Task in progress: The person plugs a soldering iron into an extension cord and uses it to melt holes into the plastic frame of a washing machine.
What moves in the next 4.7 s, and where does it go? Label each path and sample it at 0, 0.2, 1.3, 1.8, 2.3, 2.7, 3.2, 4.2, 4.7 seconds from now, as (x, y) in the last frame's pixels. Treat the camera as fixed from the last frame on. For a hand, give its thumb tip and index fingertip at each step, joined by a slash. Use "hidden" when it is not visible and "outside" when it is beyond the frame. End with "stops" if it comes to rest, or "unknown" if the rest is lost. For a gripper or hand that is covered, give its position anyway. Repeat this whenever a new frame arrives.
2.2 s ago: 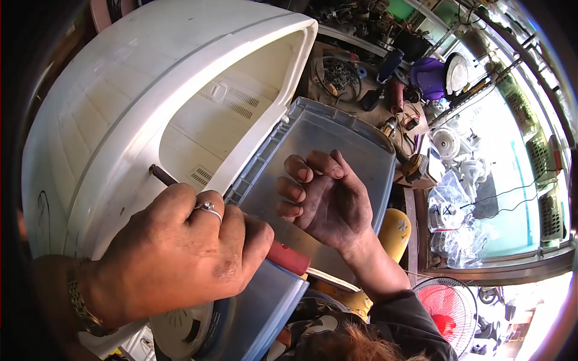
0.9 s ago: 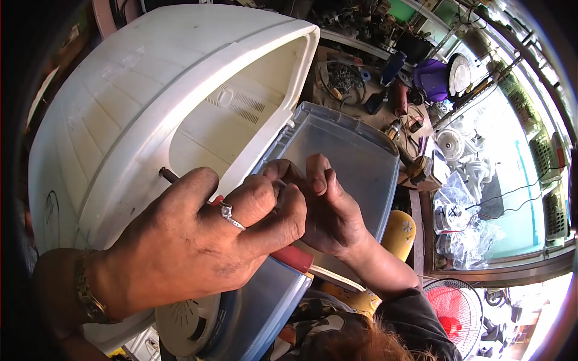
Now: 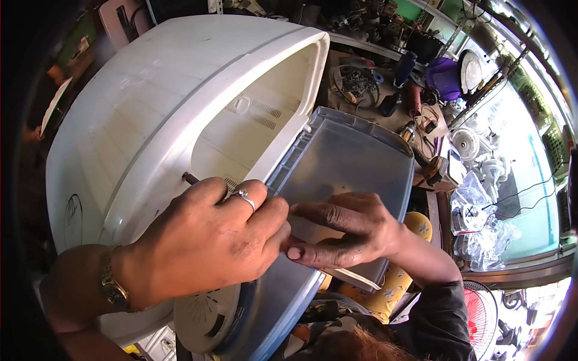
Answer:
red-handled soldering iron: (253, 219) (252, 221) (265, 223) stops
left hand: (257, 230)/(245, 233) (261, 229)/(251, 226) (273, 239)/(304, 233) (269, 239)/(304, 233) (266, 238)/(306, 233) (265, 238)/(304, 232) (271, 237)/(299, 234) (272, 237)/(303, 234) (270, 238)/(298, 237)
right hand: (308, 253)/(290, 249) (316, 228)/(290, 238) (349, 201)/(317, 235) (353, 204)/(314, 231) (356, 205)/(318, 228) (356, 207)/(321, 225) (355, 207)/(315, 229) (357, 210)/(312, 238) (357, 211)/(313, 236)

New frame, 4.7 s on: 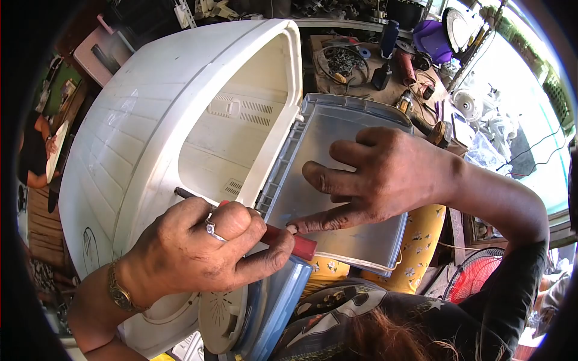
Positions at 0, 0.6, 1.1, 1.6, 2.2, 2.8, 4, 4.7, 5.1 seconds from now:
left hand: (255, 236)/(280, 231) (255, 234)/(281, 229) (250, 236)/(283, 232) (255, 234)/(277, 233) (257, 231)/(279, 230) (262, 233)/(296, 226) (255, 234)/(287, 233) (253, 233)/(279, 235) (252, 234)/(270, 242)
right hand: (345, 194)/(297, 228) (347, 198)/(298, 228) (345, 198)/(302, 224) (347, 198)/(299, 226) (361, 193)/(310, 218) (350, 198)/(308, 223) (353, 203)/(303, 235) (346, 206)/(310, 227) (353, 191)/(304, 235)

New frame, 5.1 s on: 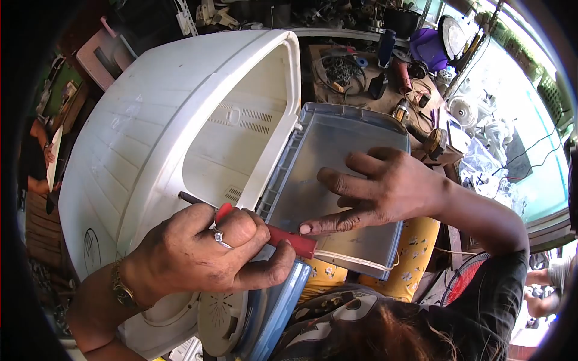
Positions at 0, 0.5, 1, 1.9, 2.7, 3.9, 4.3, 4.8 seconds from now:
left hand: (256, 236)/(273, 243) (256, 240)/(267, 246) (255, 239)/(260, 244) (170, 129)/(165, 107) (166, 135)/(163, 112) (167, 130)/(164, 109) unknown
right hand: (351, 196)/(305, 237) (341, 208)/(303, 206) (282, 246)/(257, 211) (273, 236)/(254, 221) (269, 235)/(255, 217) stops

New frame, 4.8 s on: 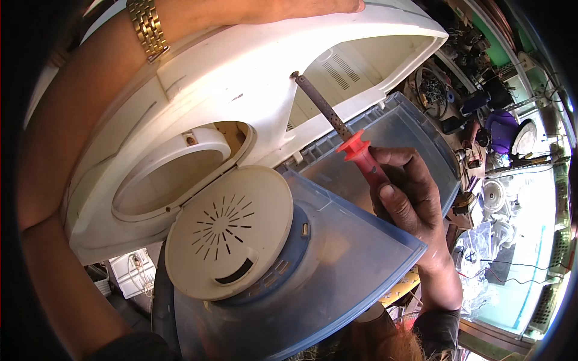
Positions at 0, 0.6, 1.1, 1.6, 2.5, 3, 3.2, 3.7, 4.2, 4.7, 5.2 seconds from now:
left hand: (353, 3)/outside (353, 3)/outside (357, 4)/outside (354, 2)/outside (361, 6)/outside (355, 3)/outside (364, 6)/outside (358, 7)/outside (360, 5)/outside (360, 7)/outside (356, 5)/outside

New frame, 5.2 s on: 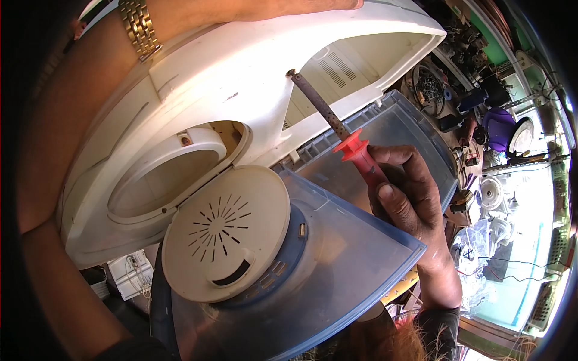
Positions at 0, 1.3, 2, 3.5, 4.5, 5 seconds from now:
red-handled soldering iron: (356, 151) (356, 150) (354, 151) (374, 183) (375, 165) (381, 169)
translucent blue washer lid with grey rim: (393, 155) (393, 155) (393, 155) (393, 155) (422, 174) (418, 170)
left hand: (354, 2)/outside (364, 4)/outside (346, 1)/outside (351, 159)/(344, 152) (352, 157)/(386, 146) (350, 165)/(390, 147)
right hand: (382, 186)/(370, 159) (381, 186)/(370, 159) (379, 187)/(373, 154) (459, 172)/(458, 155) (486, 129)/(488, 116) (484, 148)/(482, 131)

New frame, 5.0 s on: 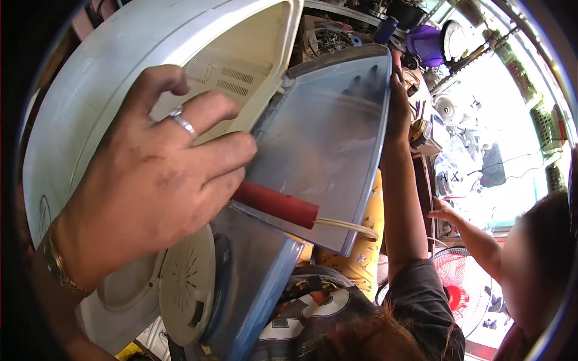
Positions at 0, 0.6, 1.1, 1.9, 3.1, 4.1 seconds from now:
red-handled soldering iron: (233, 190) (230, 182) (231, 192) (232, 194) (207, 183) (204, 184)
translucent blue washer lid with grey rim: (321, 144) (313, 139) (327, 147) (288, 144) stops
left hand: (208, 202)/(222, 169) (209, 200)/(218, 164) (211, 205)/(219, 179) (210, 192)/(210, 174) (137, 64)/(140, 46) (135, 70)/(138, 48)
right hand: (391, 76)/(385, 59) (385, 72)/(385, 50) (401, 87)/(405, 73) (243, 185)/(235, 161) (233, 193)/(227, 172) (222, 192)/(227, 177)

